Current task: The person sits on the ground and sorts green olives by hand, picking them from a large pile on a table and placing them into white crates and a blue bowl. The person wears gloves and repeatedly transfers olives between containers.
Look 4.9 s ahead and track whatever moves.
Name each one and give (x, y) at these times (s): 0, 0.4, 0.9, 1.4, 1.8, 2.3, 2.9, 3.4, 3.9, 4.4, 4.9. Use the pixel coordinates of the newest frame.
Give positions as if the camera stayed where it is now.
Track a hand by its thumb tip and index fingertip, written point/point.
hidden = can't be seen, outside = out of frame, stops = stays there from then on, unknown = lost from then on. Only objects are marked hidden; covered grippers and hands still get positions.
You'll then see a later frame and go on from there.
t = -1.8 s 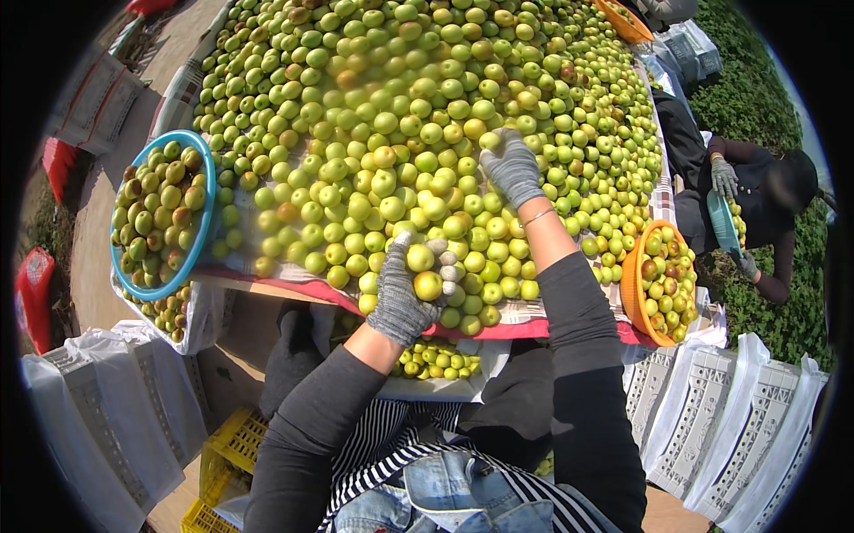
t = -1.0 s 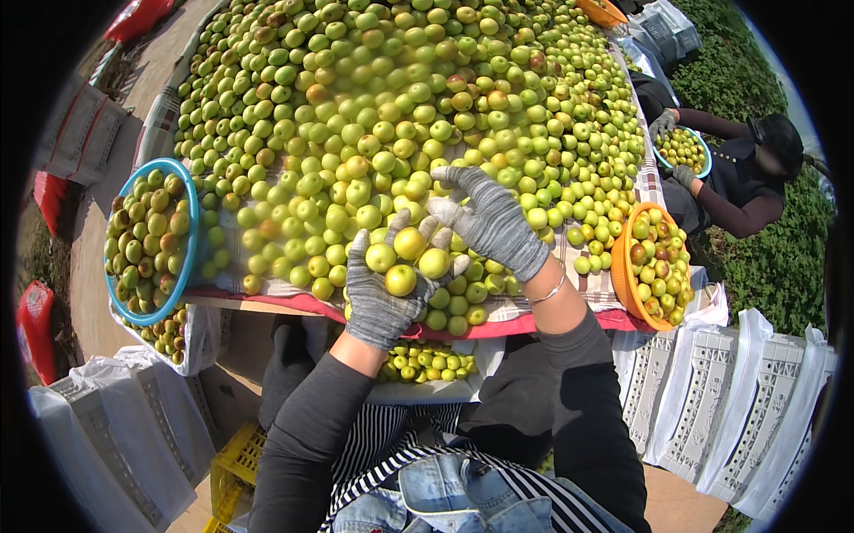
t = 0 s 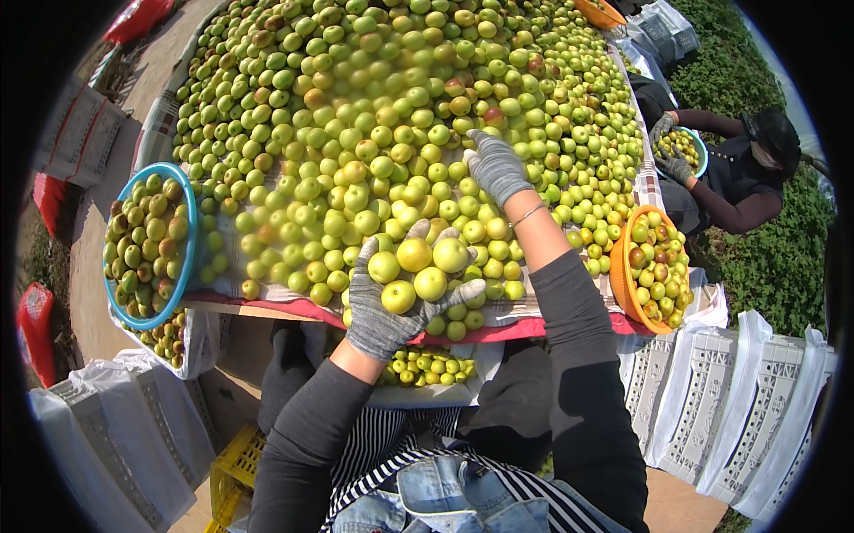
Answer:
first handful of green fruit: (416, 272) (415, 274) (407, 270) (407, 267) (398, 263) (379, 254) (322, 273) (182, 345) (229, 347) (228, 351) (227, 357)
left hand: (448, 283)/(446, 241) (387, 263)/(411, 234) (377, 254)/(416, 226) (371, 244)/(412, 222) (359, 245)/(395, 219) (344, 234)/(380, 210) (282, 257)/(313, 225) (156, 344)/(166, 302) (213, 346)/(217, 331) (241, 251)/(250, 243) (245, 295)/(250, 292)
right hand: (463, 151)/(467, 136) (462, 148)/(473, 129) (534, 132)/(527, 134) (459, 153)/(483, 133) (456, 138)/(469, 124) (461, 150)/(463, 144) (404, 153)/(424, 148) (344, 165)/(370, 152) (392, 136)/(410, 135) (382, 180)/(393, 171) (349, 242)/(349, 211)

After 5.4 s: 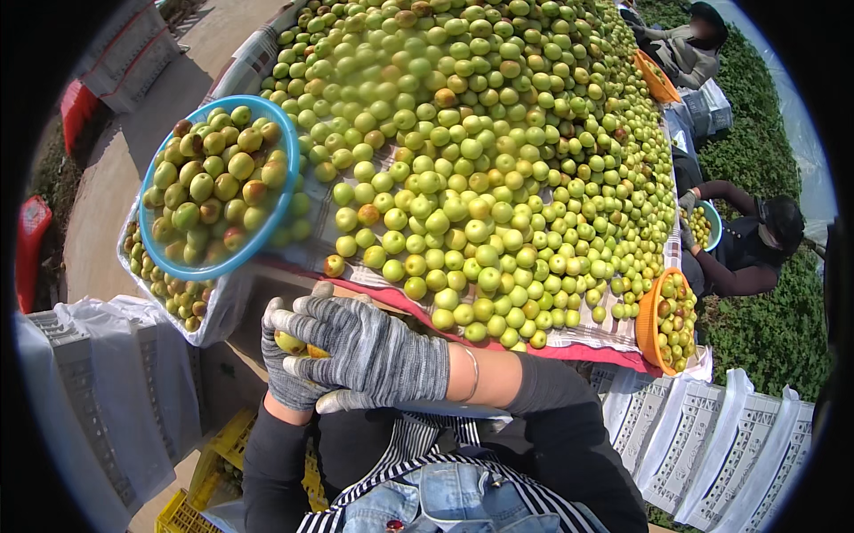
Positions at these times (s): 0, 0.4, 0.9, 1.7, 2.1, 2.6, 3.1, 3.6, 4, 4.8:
first handful of green fruit: (294, 342) (272, 324) hidden hidden hidden hidden hidden hidden hidden hidden
second handful of green fruit: hidden hidden hidden hidden hidden hidden hidden (468, 343) (442, 314) (241, 356)
yellow-red fruit: (318, 350) (271, 342) hidden hidden hidden hidden hidden hidden hidden hidden
left hand: (267, 307)/(318, 285) (245, 314)/(267, 294) (279, 219)/(291, 213) (308, 299)/(320, 296) (411, 191)/(411, 175) (428, 183)/(411, 167) (437, 199)/(440, 178) (479, 296)/(479, 306) (430, 275)/(455, 286) (209, 350)/(233, 322)
right hand: (321, 396)/(289, 362) (441, 236)/(439, 198) (460, 216)/(459, 182) (560, 242)/(568, 219) (568, 293)/(583, 271) (552, 289)/(572, 266) (550, 280)/(574, 260) (526, 236)/(526, 227) (506, 224)/(511, 214) (453, 235)/(456, 215)

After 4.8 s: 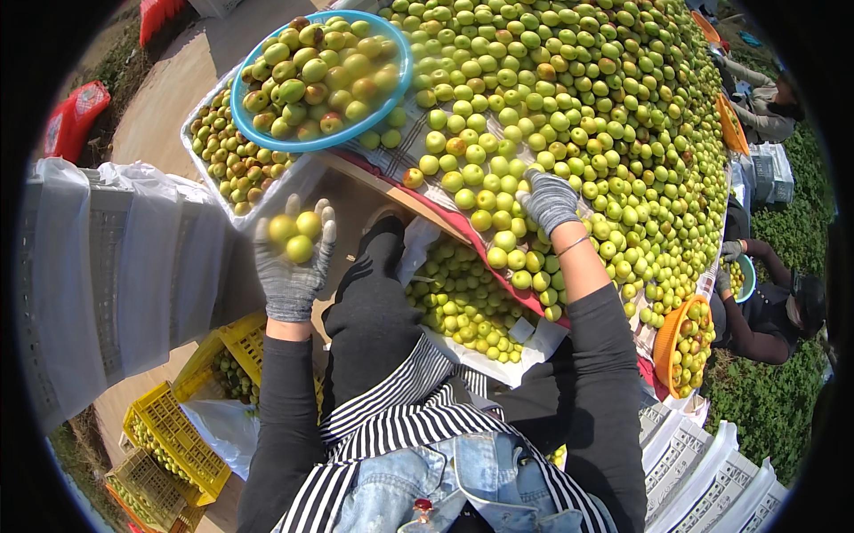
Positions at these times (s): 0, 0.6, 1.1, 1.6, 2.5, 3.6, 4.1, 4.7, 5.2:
second handful of green fruit: (296, 235) (377, 181) hidden hidden hidden hidden hidden hidden hidden
single green fruit: hidden (628, 226) (606, 295) (569, 278) hidden hidden hidden hidden hidden
left hand: (266, 219)/(300, 200) (357, 157)/(373, 159) (379, 133)/(390, 133) (362, 179)/(370, 177) (352, 172)/(363, 169) (504, 202)/(496, 176) (527, 257)/(526, 219) (539, 294)/(539, 267) (538, 214)/(551, 193)
right hand: (523, 192)/(528, 176) (638, 218)/(622, 209) (627, 274)/(609, 274) (569, 292)/(571, 259) (595, 296)/(606, 281) (582, 287)/(606, 270) (560, 293)/(581, 267) (593, 255)/(619, 241) (541, 294)/(552, 268)

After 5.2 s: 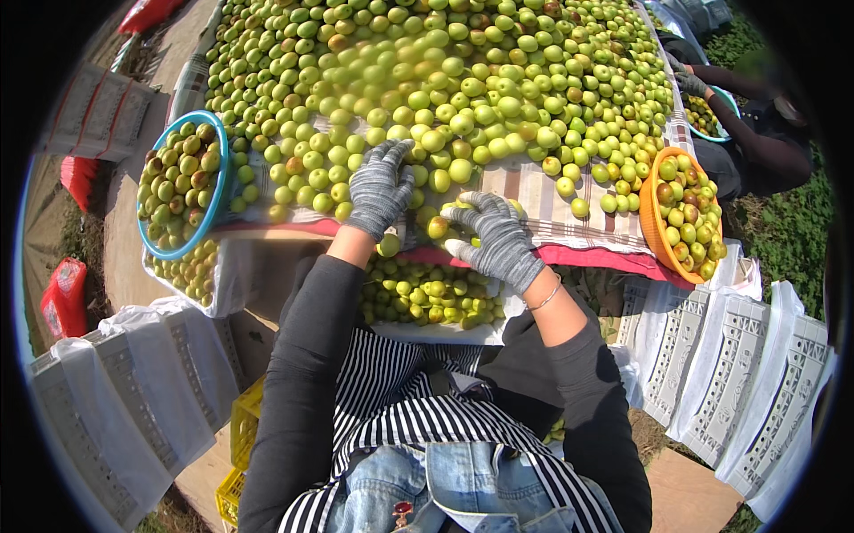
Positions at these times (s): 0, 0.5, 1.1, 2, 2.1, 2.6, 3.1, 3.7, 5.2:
small yellow-green fruit: hidden hidden hidden (504, 200) (520, 202) (529, 208) (516, 215) hidden hidden
left hand: (407, 170)/(407, 144) (429, 192)/(419, 159) (436, 232)/(424, 209) (372, 189)/(362, 154) (388, 199)/(379, 160) (432, 253)/(436, 208) (397, 193)/(393, 162) (407, 161)/(422, 116) (314, 170)/(293, 140)
right hand: (455, 245)/(452, 213) (471, 193)/(463, 164) (526, 183)/(537, 170) (499, 207)/(487, 165) (510, 211)/(500, 170) (527, 227)/(523, 188) (506, 223)/(495, 183) (502, 177)/(501, 133) (577, 199)/(584, 172)

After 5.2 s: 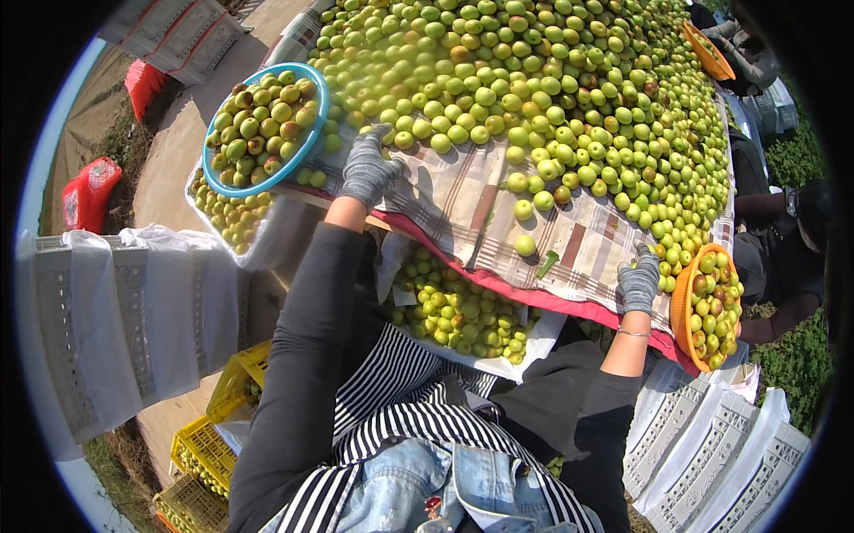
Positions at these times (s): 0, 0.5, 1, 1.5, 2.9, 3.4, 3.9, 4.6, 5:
small yellow-green fruit: hidden (614, 265) (596, 238) (603, 255) hidden hidden (577, 264) (565, 281) (562, 282)
left hand: (401, 164)/(389, 128) (436, 125)/(425, 85) (505, 204)/(524, 158) (423, 188)/(422, 146) (496, 144)/(514, 105) (496, 209)/(536, 190) (444, 232)/(460, 183) (482, 286)/(509, 252) (452, 181)/(460, 138)
right hand: (622, 267)/(635, 244) (616, 252)/(631, 226) (587, 242)/(590, 206) (592, 267)/(604, 238) (592, 182)/(598, 145) (567, 243)/(552, 201) (568, 268)/(575, 227) (559, 288)/(546, 251) (574, 235)/(581, 199)

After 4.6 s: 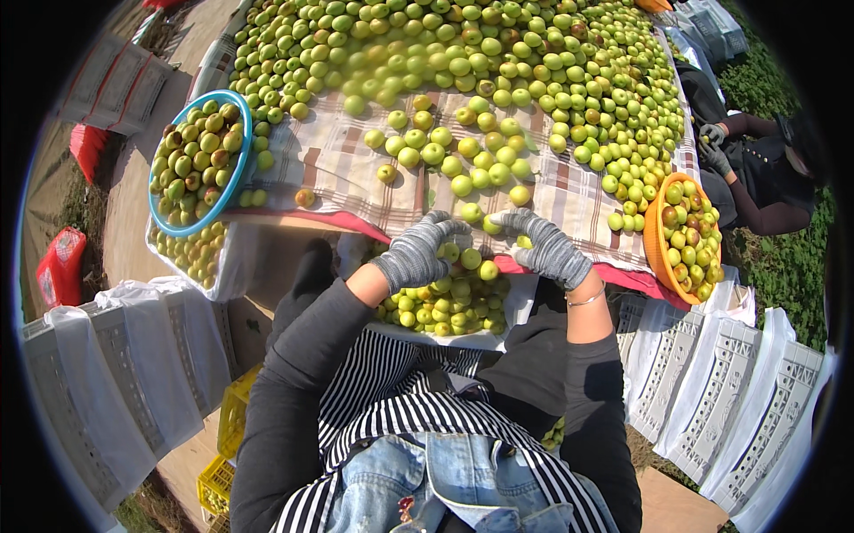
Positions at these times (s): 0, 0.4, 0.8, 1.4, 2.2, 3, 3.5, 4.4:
small yellow-green fruit: (524, 241) (522, 243) (519, 246) (514, 249) hidden hidden (518, 207) hidden
left hand: (440, 264)/(460, 225) (389, 167)/(388, 123) (408, 197)/(421, 159) (437, 278)/(462, 240) (418, 140)/(431, 97) (425, 259)/(448, 218) (435, 292)/(457, 258) (432, 264)/(437, 239)
right hand: (520, 250)/(498, 216) (527, 192)/(526, 155) (502, 218)/(477, 180) (505, 260)/(483, 231) (482, 136)/(462, 100) (490, 258)/(459, 229) (509, 212)/(497, 192) (484, 141)/(491, 130)

